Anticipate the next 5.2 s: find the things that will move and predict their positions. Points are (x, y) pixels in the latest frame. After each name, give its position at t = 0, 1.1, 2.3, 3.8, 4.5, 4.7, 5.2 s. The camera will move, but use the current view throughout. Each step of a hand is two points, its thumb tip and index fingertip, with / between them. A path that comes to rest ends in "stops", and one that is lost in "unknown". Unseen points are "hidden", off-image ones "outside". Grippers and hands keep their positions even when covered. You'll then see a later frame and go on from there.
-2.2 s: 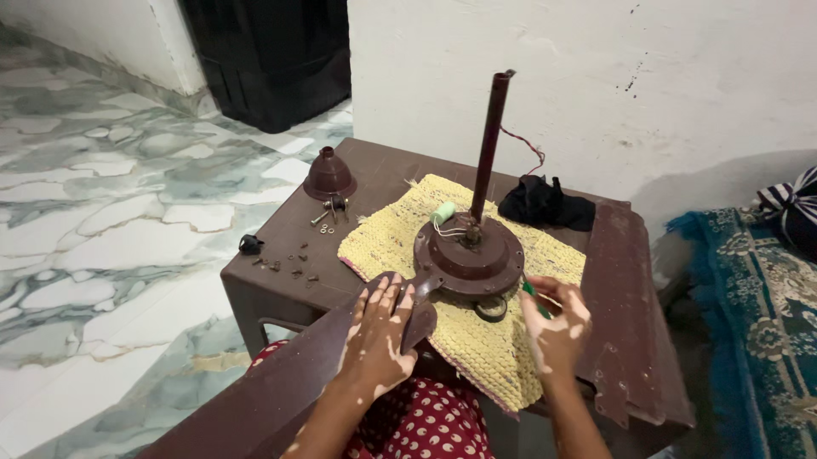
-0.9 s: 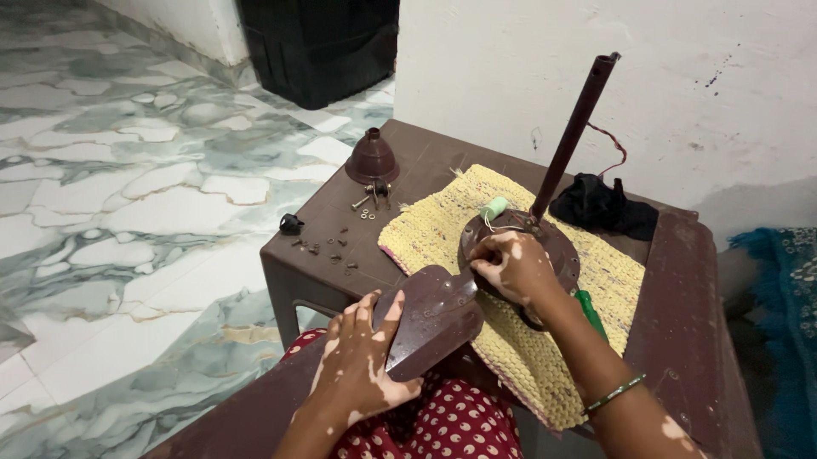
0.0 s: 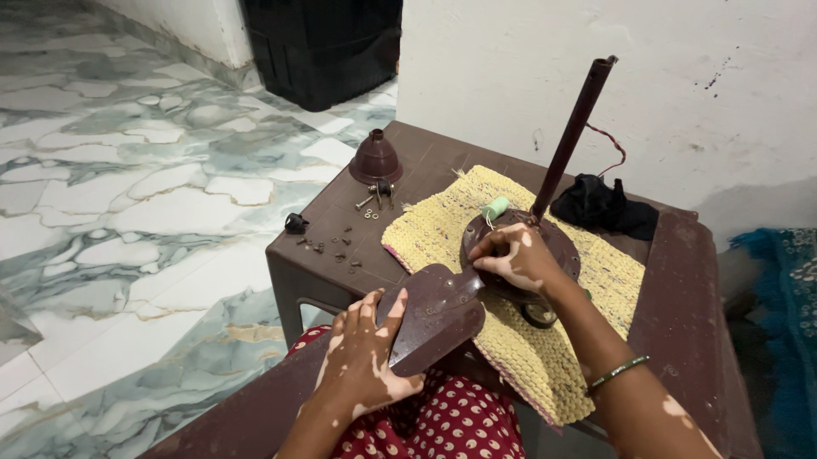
brown fan blade: (306, 393) (306, 391) (305, 391) (307, 390) (312, 388) (313, 386) (314, 377)
right hand: (474, 265)/(475, 258) (472, 266)/(472, 240) (473, 263)/(467, 248) (471, 260)/(472, 239) (488, 241)/(483, 234) (491, 242)/(486, 234) (504, 247)/(498, 239)

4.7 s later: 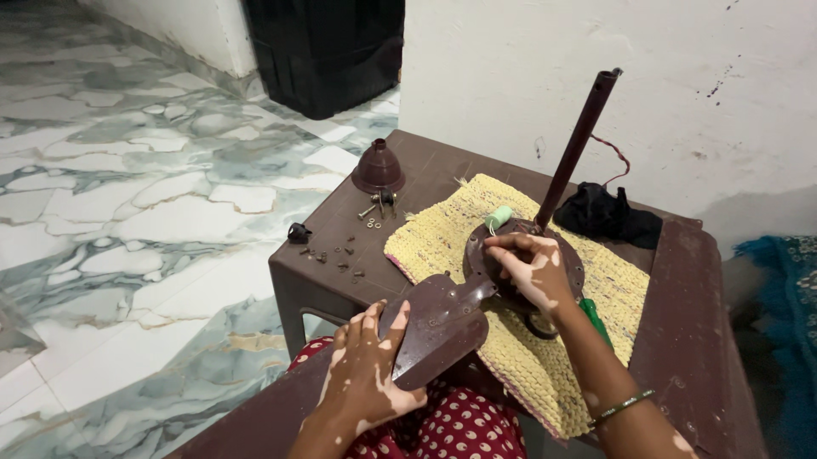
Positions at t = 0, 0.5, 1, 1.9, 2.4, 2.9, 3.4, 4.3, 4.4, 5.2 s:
brown fan blade: (314, 399) (315, 389) (318, 415) (296, 422) (293, 419) (294, 418) (300, 415) (300, 410) (298, 408) (300, 418)
small dark screw: hidden hidden (444, 274) hidden hidden hidden hidden (436, 268) (416, 264) (378, 262)
left hand: (425, 399)/(403, 299) (419, 396)/(398, 300) (414, 447)/(403, 342) (413, 455)/(415, 348) (413, 444)/(413, 341) (418, 439)/(410, 341) (410, 437)/(407, 344) (419, 442)/(411, 340) (423, 433)/(412, 332) (412, 424)/(417, 337)
right hand: (494, 252)/(489, 244) (507, 258)/(500, 249) (487, 262)/(481, 254) (437, 311)/(435, 305) (440, 313)/(445, 304) (375, 264)/(383, 259) (393, 255)/(395, 253) (434, 272)/(434, 265) (416, 267)/(419, 258) (382, 265)/(388, 258)

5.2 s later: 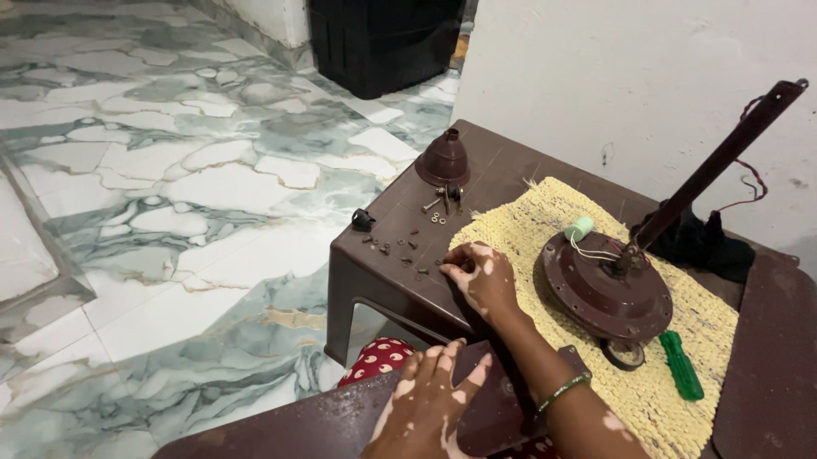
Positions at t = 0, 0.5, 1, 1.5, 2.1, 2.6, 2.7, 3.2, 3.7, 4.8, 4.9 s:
brown fan blade: (357, 425) (361, 425) (361, 423) (345, 411) (446, 197) (672, 133) (730, 134) outside (795, 336) (764, 357) (763, 357)
left hand: (477, 445)/(487, 353) (472, 450)/(482, 357) outside/(483, 360) outside/(513, 361) (544, 349)/(644, 296) (660, 377)/(766, 282) (694, 394)/(799, 291) outside/(789, 387) outside/(723, 425) (633, 452)/(641, 409) (624, 436)/(639, 387)
right hand: (444, 268)/(450, 260) (461, 276)/(461, 271) (567, 297)/(561, 289) outside/(537, 340) (600, 415)/(706, 310) (695, 375)/outside (721, 366)/outside outside (748, 404)/outside (716, 381)/(787, 374) (715, 370)/(761, 359)

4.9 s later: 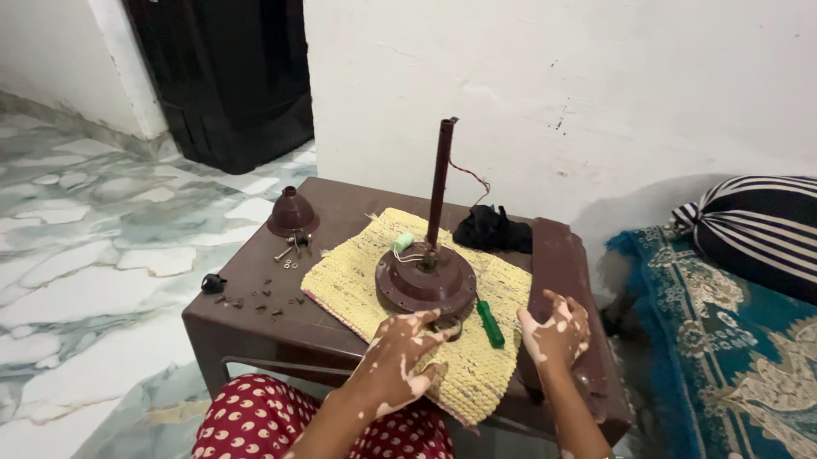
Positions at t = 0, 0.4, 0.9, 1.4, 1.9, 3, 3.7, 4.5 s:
black cloth: (492, 231) (492, 231) (492, 231) (492, 231) (485, 220) (559, 168) (456, 271) (396, 310)
left hand: (434, 375)/(444, 337) (413, 325)/(423, 313) (375, 283)/(370, 257) (361, 282)/(361, 265) (366, 284)/(369, 274) (491, 260)/(466, 216) (433, 247)/(418, 259) (367, 225)/(389, 226)
right hand: (521, 313)/(548, 296) (489, 281)/(490, 268) (469, 256)/(470, 243) (461, 246)/(464, 233) (466, 234)/(475, 229) (656, 114)/(646, 145) (582, 144)/(581, 128) (437, 289)/(429, 282)

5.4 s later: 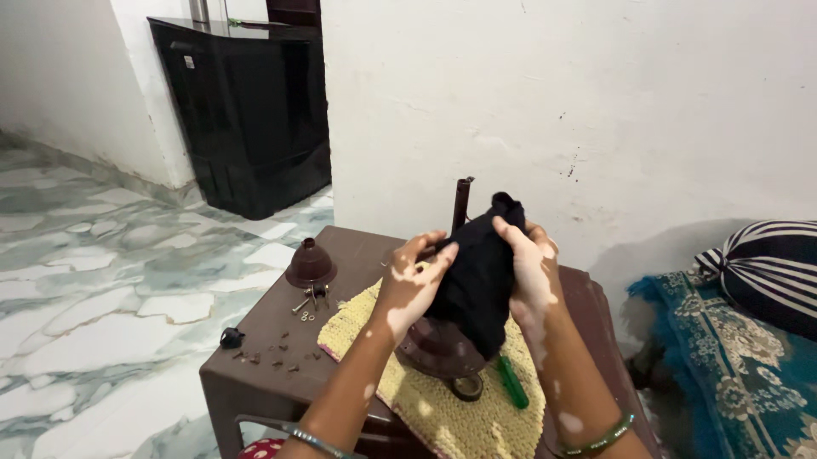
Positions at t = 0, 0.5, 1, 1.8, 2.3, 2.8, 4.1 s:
black cloth: (477, 274) (461, 260) (451, 247) (448, 248) (443, 288) (439, 296) (444, 287)
left hand: (454, 249)/(443, 234) (454, 217)/(454, 199) (388, 256)/(398, 217) (416, 236)/(438, 207) (414, 277)/(436, 252) (407, 277)/(413, 253) (426, 263)/(439, 245)
right hand: (501, 219)/(504, 217) (459, 230)/(508, 202) (482, 210)/(487, 196) (455, 208)/(477, 199) (448, 256)/(468, 245) (452, 263)/(465, 251) (460, 266)/(462, 256)

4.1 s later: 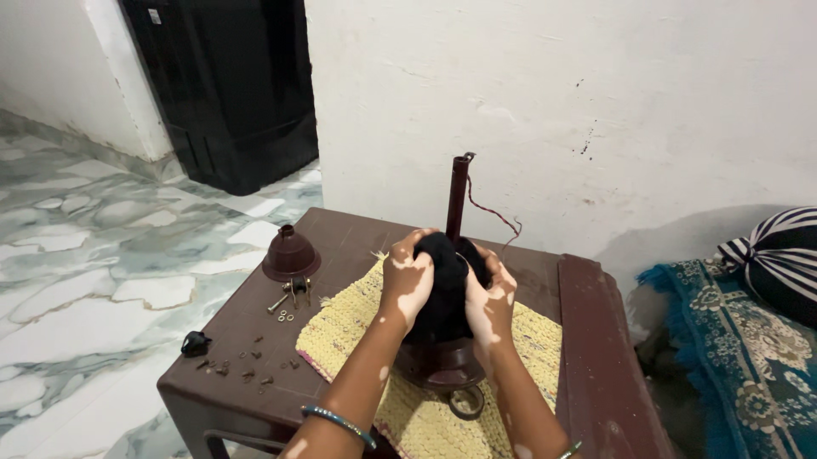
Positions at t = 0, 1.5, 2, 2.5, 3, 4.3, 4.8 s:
black cloth: (443, 287) (524, 215) (481, 252) (489, 271) (506, 325) (550, 378) (551, 370)
twisted red wire: (493, 212) hidden hidden (488, 194) (502, 202) (522, 250) (505, 213)
left hand: (421, 257)/(437, 235) (478, 176)/(488, 171) (481, 177)/(484, 167) (492, 180)/(486, 171) (495, 175)/(475, 170) (524, 254)/(563, 213) (516, 292)/(527, 300)
right hand: (462, 262)/(464, 248) (570, 147)/(588, 128) (487, 186)/(492, 160) (499, 206)/(501, 201) (510, 247)/(500, 246) (632, 368)/(617, 331) (622, 336)/(625, 299)

